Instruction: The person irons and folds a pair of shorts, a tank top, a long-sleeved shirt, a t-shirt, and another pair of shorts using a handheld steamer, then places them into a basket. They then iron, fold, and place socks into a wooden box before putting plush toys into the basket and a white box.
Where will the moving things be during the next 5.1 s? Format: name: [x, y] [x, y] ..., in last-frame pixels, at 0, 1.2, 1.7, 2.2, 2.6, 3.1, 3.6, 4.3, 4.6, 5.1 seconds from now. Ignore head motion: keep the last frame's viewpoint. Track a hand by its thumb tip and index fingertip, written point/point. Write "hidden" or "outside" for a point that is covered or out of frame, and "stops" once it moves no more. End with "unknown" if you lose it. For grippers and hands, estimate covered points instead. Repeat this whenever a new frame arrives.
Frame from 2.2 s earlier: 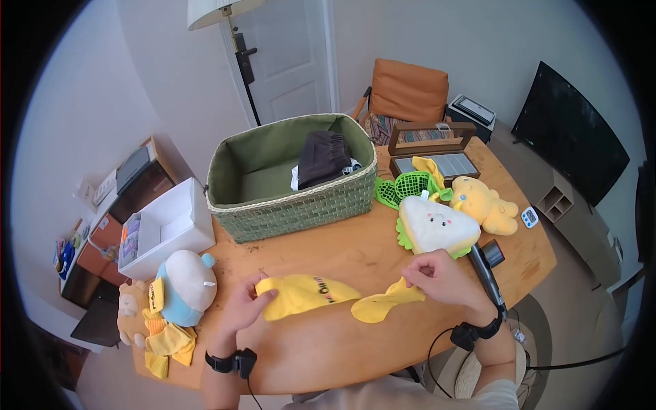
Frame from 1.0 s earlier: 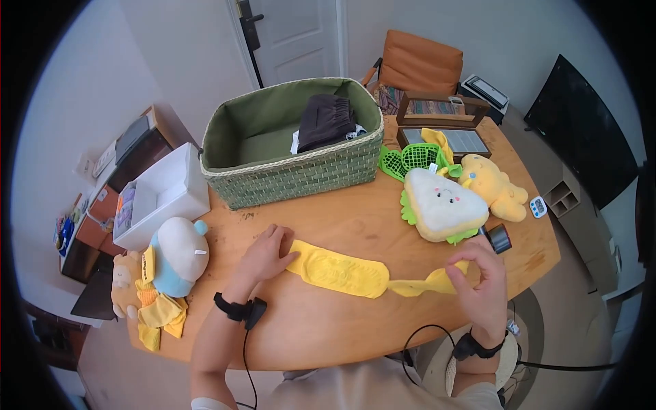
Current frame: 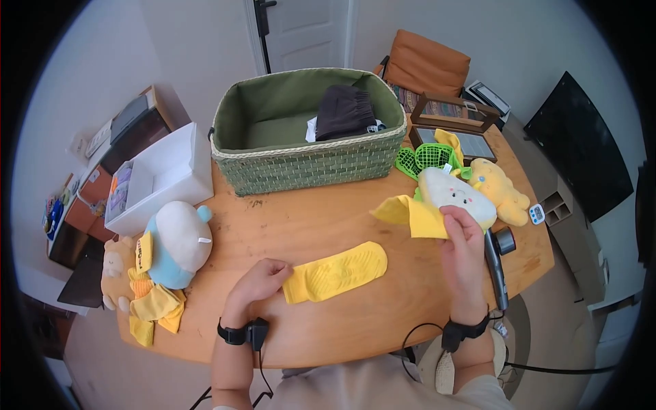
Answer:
yellow sock with logo: [336, 274] [332, 297] [340, 256] [342, 249] [368, 276] [361, 274] [365, 272] [370, 269] stops
yellow sock with logo: [412, 215] [319, 281] [319, 282] [327, 284] [350, 275] [344, 271] [347, 270] [351, 266] stops
left hand: [290, 269]/[290, 283] [283, 282]/[275, 284] [280, 286]/[273, 281] [299, 297]/[283, 294] [331, 277]/[327, 273] [336, 232]/[332, 226] [332, 232]/[335, 226] [340, 233]/[339, 223] stops
right hand: [440, 217]/[434, 209] [371, 262]/[377, 252] [373, 274]/[379, 269] [364, 264]/[371, 257] [359, 234]/[359, 226] [353, 232]/[351, 224] [354, 232]/[355, 228] [360, 228]/[360, 221] [359, 228]/[357, 220] [358, 232]/[354, 223]

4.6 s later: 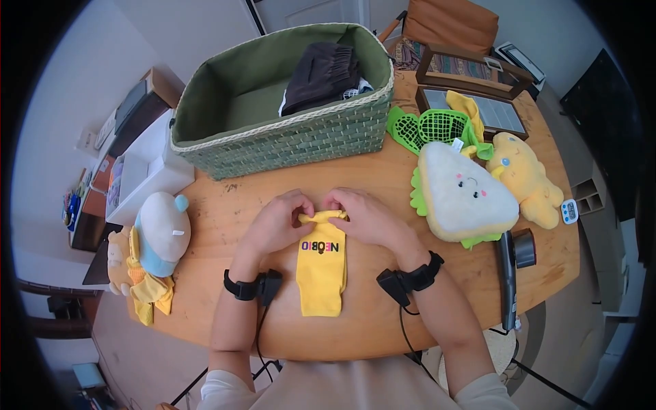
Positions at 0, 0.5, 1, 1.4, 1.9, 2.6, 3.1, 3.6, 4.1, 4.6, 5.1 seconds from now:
yellow sock with logo: [343, 269] [346, 267] [346, 269] [346, 264] [350, 255] [331, 244] [329, 245] [331, 255] [326, 250] [312, 209] [341, 183]
yellow sock with logo: [322, 264] [323, 263] [323, 265] [323, 259] [327, 253] [327, 243] [328, 244] [330, 254] [326, 249] [312, 208] [341, 183]
left hand: [310, 226]/[308, 216] [312, 226]/[309, 219] [312, 231]/[309, 224] [315, 231]/[314, 217] [316, 228]/[315, 218] [317, 226]/[322, 210] [322, 240]/[319, 223] [319, 256]/[315, 242] [325, 255]/[321, 238] [319, 232]/[295, 211] [318, 233]/[302, 209]
right hand: [334, 219]/[333, 209] [335, 222]/[328, 213] [337, 228]/[334, 217] [335, 230]/[334, 219] [338, 222]/[338, 208] [339, 222]/[344, 211] [336, 235]/[342, 219] [337, 242]/[343, 227] [344, 244]/[334, 233] [328, 216]/[325, 184] [337, 197]/[340, 169]

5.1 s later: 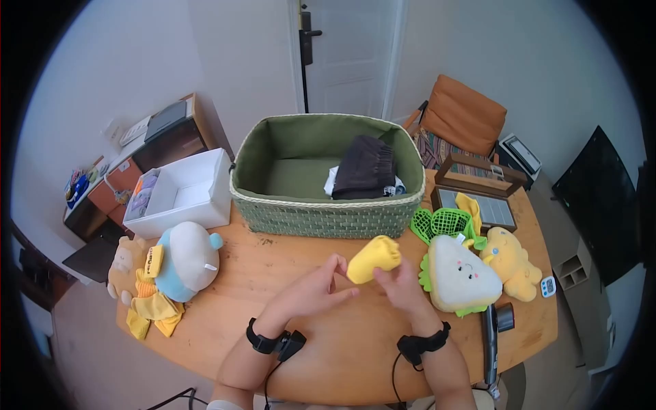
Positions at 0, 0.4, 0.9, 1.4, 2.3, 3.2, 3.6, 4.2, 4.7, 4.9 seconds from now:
yellow sock with logo: [373, 259] [331, 159] [310, 193] [301, 195] [301, 195] [281, 148] [367, 269] [347, 295] [349, 318] [352, 327]
yellow sock with logo: [373, 259] [331, 158] [310, 193] [301, 194] [301, 194] [280, 146] [368, 267] [346, 294] [349, 317] [352, 326]
left hand: [355, 294]/[345, 275] [348, 322]/[332, 322] [344, 317]/[339, 311] [343, 317]/[341, 310] [337, 306]/[338, 306] [341, 306]/[341, 306] [333, 304]/[335, 308] [347, 296]/[357, 264] [335, 324]/[339, 318] [342, 343]/[341, 338]
right hand: [372, 269]/[374, 248] [326, 159]/[344, 139] [307, 199]/[327, 197] [320, 141]/[328, 144] [346, 175]/[351, 169] [273, 140]/[277, 142] [372, 251]/[367, 243] [358, 323]/[349, 297] [352, 336]/[356, 324] [358, 357]/[362, 350]

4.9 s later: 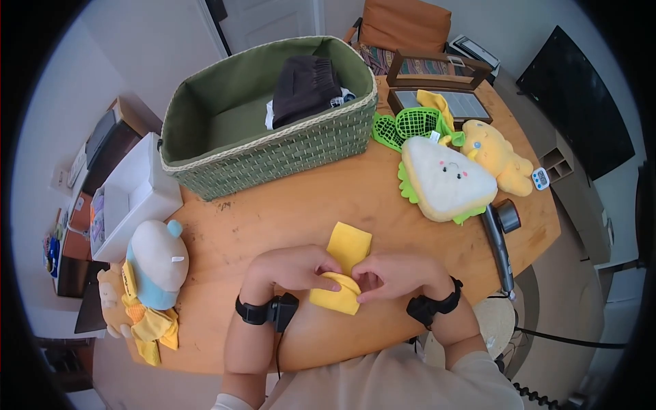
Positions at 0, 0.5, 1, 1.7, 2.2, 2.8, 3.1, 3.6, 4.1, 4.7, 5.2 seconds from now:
yellow sock with logo: [342, 269] [340, 267] [347, 259] [352, 270] [351, 266] [349, 276] [351, 273] [353, 260] [323, 238] [214, 226] [214, 226]
yellow sock with logo: [342, 268] [340, 265] [347, 258] [351, 269] [350, 265] [349, 275] [351, 272] [353, 260] [323, 238] [214, 226] [214, 226]
left hand: [338, 291]/[336, 285] [326, 283]/[319, 271] [332, 273]/[330, 264] [345, 309]/[341, 301] [349, 304]/[344, 293] [344, 301]/[338, 290] [343, 297]/[340, 283] [343, 272]/[342, 255] [319, 251]/[306, 233] [236, 238]/[204, 215] [243, 237]/[205, 217]
right hand: [360, 301]/[363, 292] [342, 317]/[337, 287] [356, 272]/[363, 261] [369, 316]/[363, 307] [364, 304]/[360, 292] [365, 301]/[361, 291] [363, 290]/[361, 276] [359, 273]/[362, 255] [360, 260]/[368, 237] [439, 127]/[443, 114] [399, 137]/[396, 123]

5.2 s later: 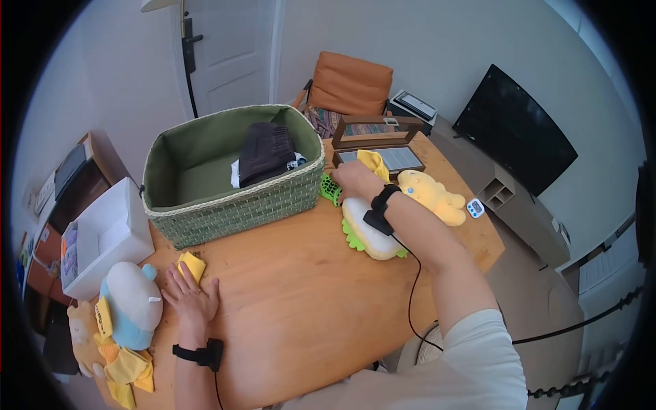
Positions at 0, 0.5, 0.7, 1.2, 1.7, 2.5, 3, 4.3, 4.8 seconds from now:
bright green sock: [358, 171] [356, 163] [355, 160] [340, 251] [348, 288] [322, 301] [307, 326] stops
bright green sock: [330, 189] [328, 179] [360, 178] [347, 301] [379, 308] [422, 305] [297, 304] [311, 278] [291, 286]
black and red handheld steamer: [441, 260] [441, 260] [441, 260] [441, 260] [441, 260] [441, 260] [441, 260] [446, 256] [391, 288]
right hand: [343, 192]/[340, 180] [339, 188]/[342, 181] [355, 147]/[360, 145] [359, 265]/[346, 257] [377, 298]/[379, 283] [446, 295]/[443, 281] [323, 290]/[315, 272] [444, 279]/[454, 266] [418, 312]/[414, 285]

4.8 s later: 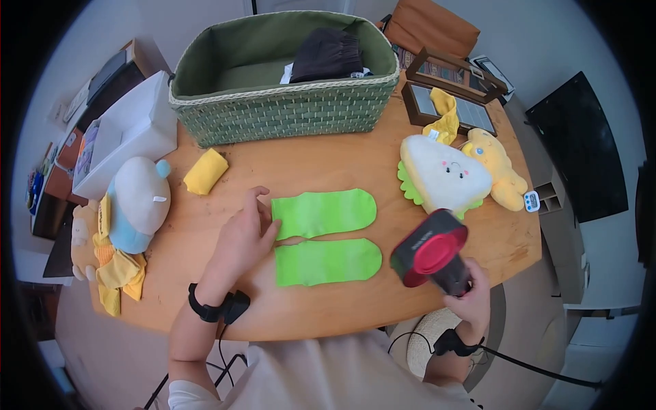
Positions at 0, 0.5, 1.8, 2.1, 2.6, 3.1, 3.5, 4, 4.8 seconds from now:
bright green sock: [328, 261] [328, 261] [328, 261] [328, 261] [328, 261] [328, 261] [328, 261] [328, 261] [303, 258]
bright green sock: [324, 213] [324, 213] [324, 213] [324, 213] [324, 213] [324, 213] [324, 213] [324, 213] [305, 212]
black and red handheld steamer: [435, 253] [377, 263] [337, 231] [373, 205] [326, 206] [276, 202] [337, 196] [406, 233] [405, 233]
left hand: [275, 225]/[266, 198] [279, 266]/[274, 251] [254, 234]/[253, 230] [265, 250]/[261, 246] [244, 229]/[236, 233] [241, 231]/[234, 237] [241, 231]/[237, 233] [279, 242]/[263, 226] [256, 220]/[247, 216]
right hand: [448, 291]/[458, 258] [409, 293]/[401, 264] [371, 273]/[359, 233] [399, 239]/[395, 216] [364, 237]/[351, 209] [309, 235]/[302, 204] [345, 242]/[352, 209] [396, 277]/[408, 249] [395, 274]/[410, 247]

